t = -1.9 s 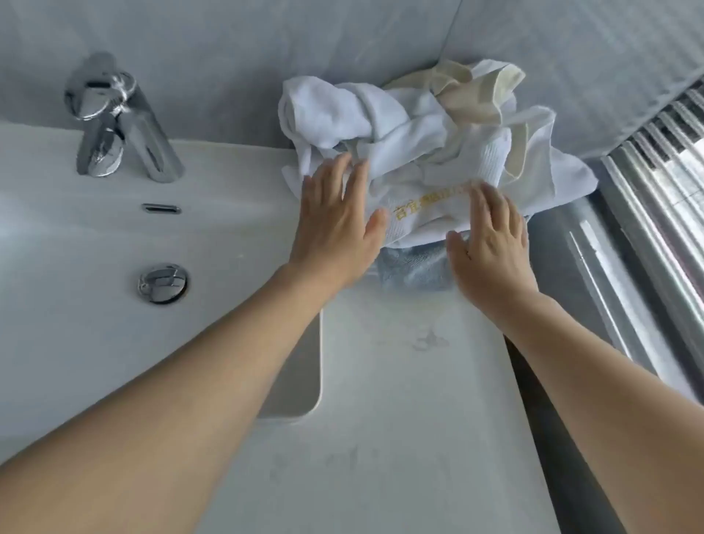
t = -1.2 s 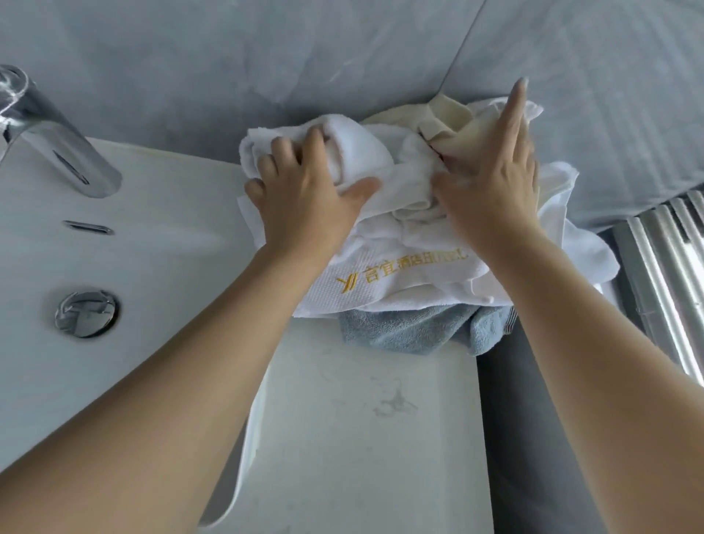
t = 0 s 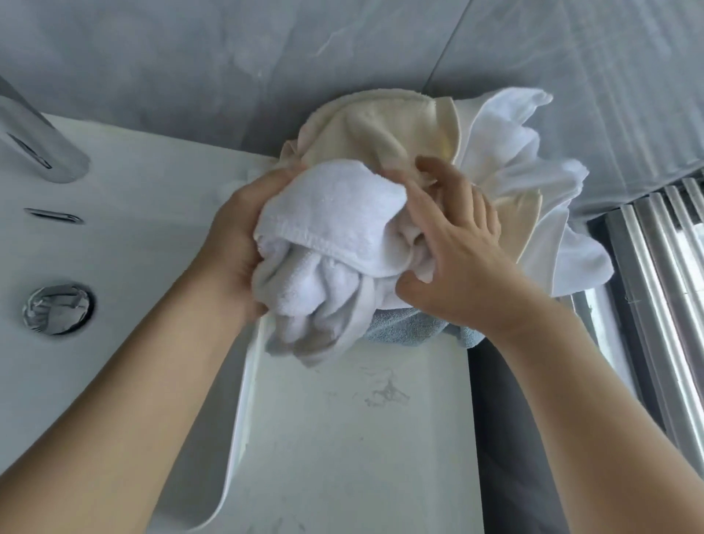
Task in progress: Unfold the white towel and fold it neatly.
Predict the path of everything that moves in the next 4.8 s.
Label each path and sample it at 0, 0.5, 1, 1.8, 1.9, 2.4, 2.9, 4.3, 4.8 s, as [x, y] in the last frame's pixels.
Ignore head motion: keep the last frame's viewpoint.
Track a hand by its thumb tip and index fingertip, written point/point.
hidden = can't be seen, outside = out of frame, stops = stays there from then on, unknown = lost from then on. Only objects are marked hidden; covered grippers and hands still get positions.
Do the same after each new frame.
white hotel towel: [330, 253] [279, 332] [378, 393] [364, 391] stops
cream towel: [380, 134] [380, 134] [380, 134] [380, 134] [380, 134] [372, 164] [366, 293] [363, 420] [363, 420]
white hotel towel: [533, 187] [533, 187] [533, 187] [533, 187] [533, 187] [533, 187] [533, 187] [429, 205] [494, 308]
right hand: [408, 270]/[384, 173] [385, 282]/[387, 278] [461, 409]/[460, 402] [456, 368]/[451, 334] [456, 338]/[455, 296] [393, 196]/[437, 116] [414, 270]/[416, 261] [465, 168]/[536, 108] [529, 258]/[571, 286]

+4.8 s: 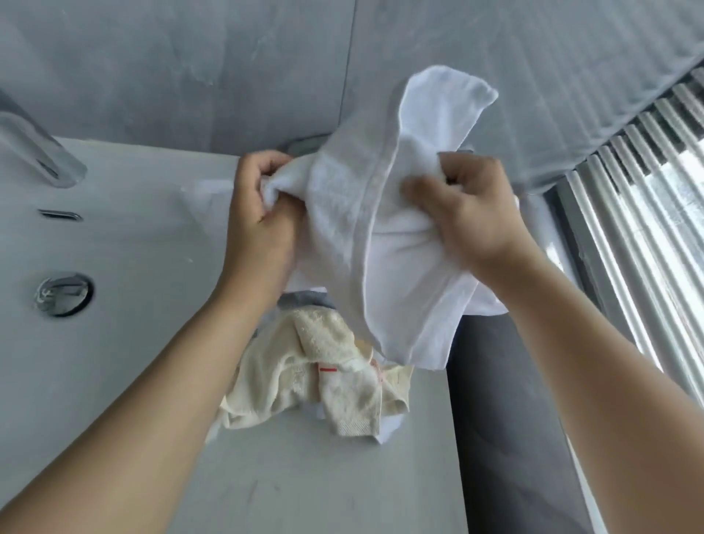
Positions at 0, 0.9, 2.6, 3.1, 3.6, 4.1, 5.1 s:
white hotel towel: [380, 226] [348, 365] [348, 455] outside stops
gray towel: [303, 299] [303, 299] [303, 299] [376, 200] [386, 220] [352, 425] [341, 413]
light blue striped towel: hidden [470, 205] [470, 205] [470, 205] [470, 205] [470, 205] [386, 200]
left hand: [298, 187]/[300, 163] [316, 356]/[344, 323] [323, 401]/[346, 351] [340, 252]/[328, 208] [331, 244]/[330, 215] [331, 321]/[312, 330] [345, 213]/[337, 191]
right hand: [408, 185]/[448, 205] [412, 379]/[413, 370] [412, 389]/[401, 376] [403, 262]/[426, 195] [431, 224]/[440, 215] [382, 344]/[387, 338] [400, 223]/[420, 184]

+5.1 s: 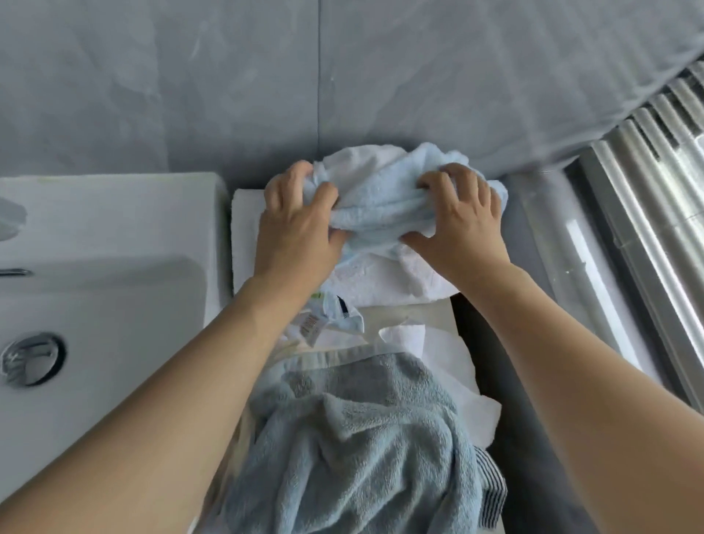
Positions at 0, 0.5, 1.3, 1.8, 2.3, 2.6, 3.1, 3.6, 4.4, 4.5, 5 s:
light blue striped towel: [385, 204] [356, 333] [375, 533] [375, 533] [375, 533] [375, 533] [375, 533] [375, 533] [375, 533] [375, 533] hidden
white hotel towel: [361, 165] [436, 406] [390, 339] [415, 337] [356, 466] [339, 460] [345, 457] outside outside outside outside
left hand: [339, 230]/[327, 204] [292, 314]/[248, 349] [328, 417]/[312, 369] [383, 335]/[349, 339] [288, 433]/[274, 422] [282, 423]/[265, 407] [349, 507]/[308, 441] outside/[63, 464] outside outside outside
right hand: [405, 233]/[424, 183] [413, 316]/[453, 294] [447, 396]/[455, 344] [451, 340]/[461, 329] [341, 440]/[351, 412] [350, 420]/[355, 386] [376, 423]/[416, 439] outside/[206, 488] outside outside outside

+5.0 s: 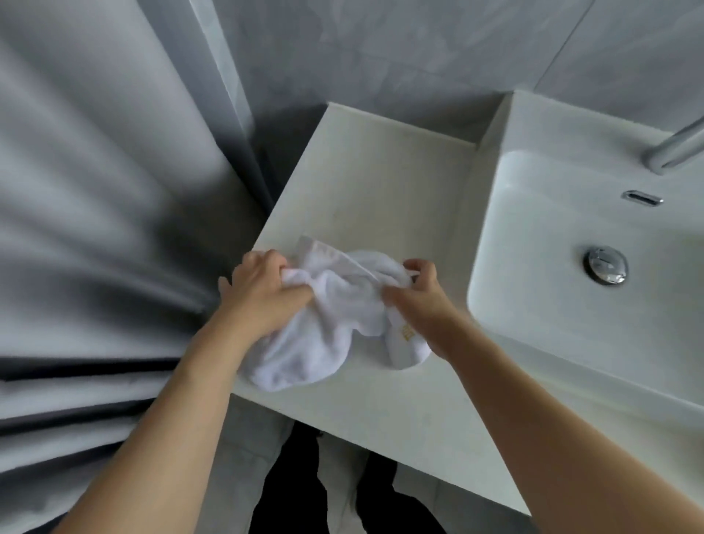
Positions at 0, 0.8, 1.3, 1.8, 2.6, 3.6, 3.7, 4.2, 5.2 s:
white hotel towel: [330, 314] [315, 296] [374, 216] [375, 215] [376, 206] [379, 215] [373, 207] [352, 229] [342, 300]
left hand: [313, 286]/[294, 273] [321, 210]/[324, 227] [312, 126]/[303, 138] [329, 110]/[322, 115] [334, 115]/[325, 113] [356, 158]/[352, 159] [356, 141]/[351, 144] [319, 250]/[305, 262] [316, 242]/[310, 209]
right hand: [380, 290]/[400, 262] [412, 271]/[421, 265] [464, 139]/[467, 125] [404, 164]/[418, 173] [419, 155]/[437, 140] [420, 178]/[430, 178] [423, 172]/[431, 174] [396, 319]/[396, 306] [383, 263]/[406, 242]

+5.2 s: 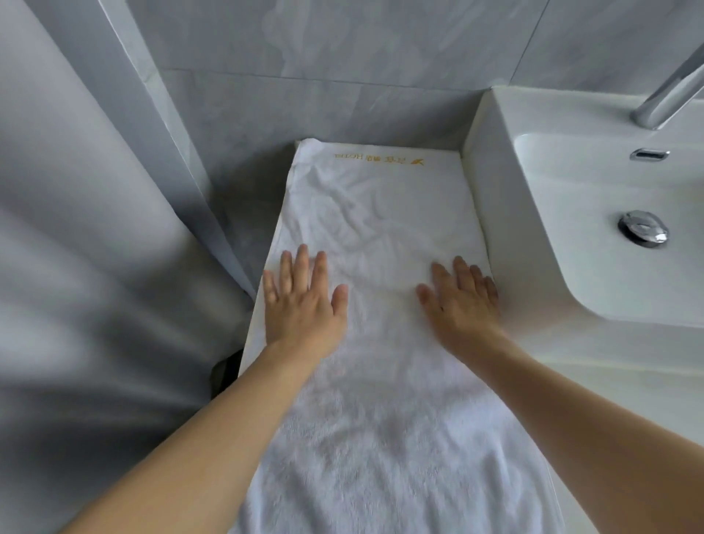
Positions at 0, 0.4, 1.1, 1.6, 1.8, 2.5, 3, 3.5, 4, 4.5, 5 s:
white hotel towel: [385, 347] [386, 294] [378, 251] [384, 249] [383, 256] [384, 268] [383, 286] [389, 329] [379, 333] [379, 344] [376, 352]
left hand: [339, 282]/[318, 248] [348, 237]/[334, 206] [363, 170]/[351, 148] [370, 206]/[355, 177] [373, 206]/[357, 176] [364, 233]/[350, 202] [365, 246]/[348, 211] [373, 326]/[360, 285] [249, 391]/[227, 413] [233, 443]/[237, 464] outside/[265, 518]
right hand: [423, 287]/[436, 258] [411, 217]/[423, 195] [406, 181]/[411, 159] [406, 184]/[411, 161] [414, 191]/[430, 162] [419, 213]/[434, 186] [426, 288]/[435, 259] [449, 358]/[457, 318] [518, 424]/[531, 454] outside/[549, 529] outside

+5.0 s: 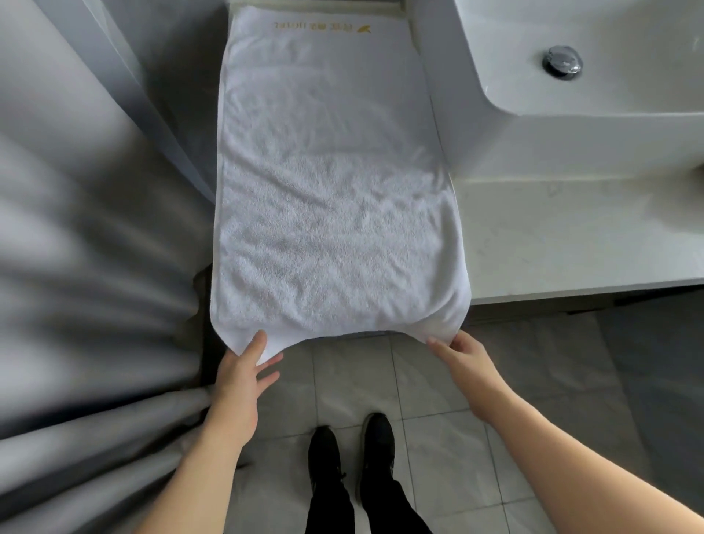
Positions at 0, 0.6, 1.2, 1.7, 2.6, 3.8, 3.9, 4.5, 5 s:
white hotel towel: [336, 182] [344, 197] [339, 179] [338, 182] [336, 134] [332, 105] [331, 108] [342, 109] [315, 91]
left hand: [264, 331]/[265, 321] [252, 343]/[263, 355] [296, 255]/[275, 217] [243, 345]/[254, 325] [223, 193]/[230, 175] outside/[231, 13] outside/[233, 14] [254, 1]/[245, 6] outside
right hand: [428, 339]/[425, 339] [462, 349]/[457, 351] [408, 264]/[414, 226] [444, 325]/[474, 310] [470, 185]/[459, 170] outside [398, 4]/outside [392, 10]/[393, 3] outside/[379, 2]

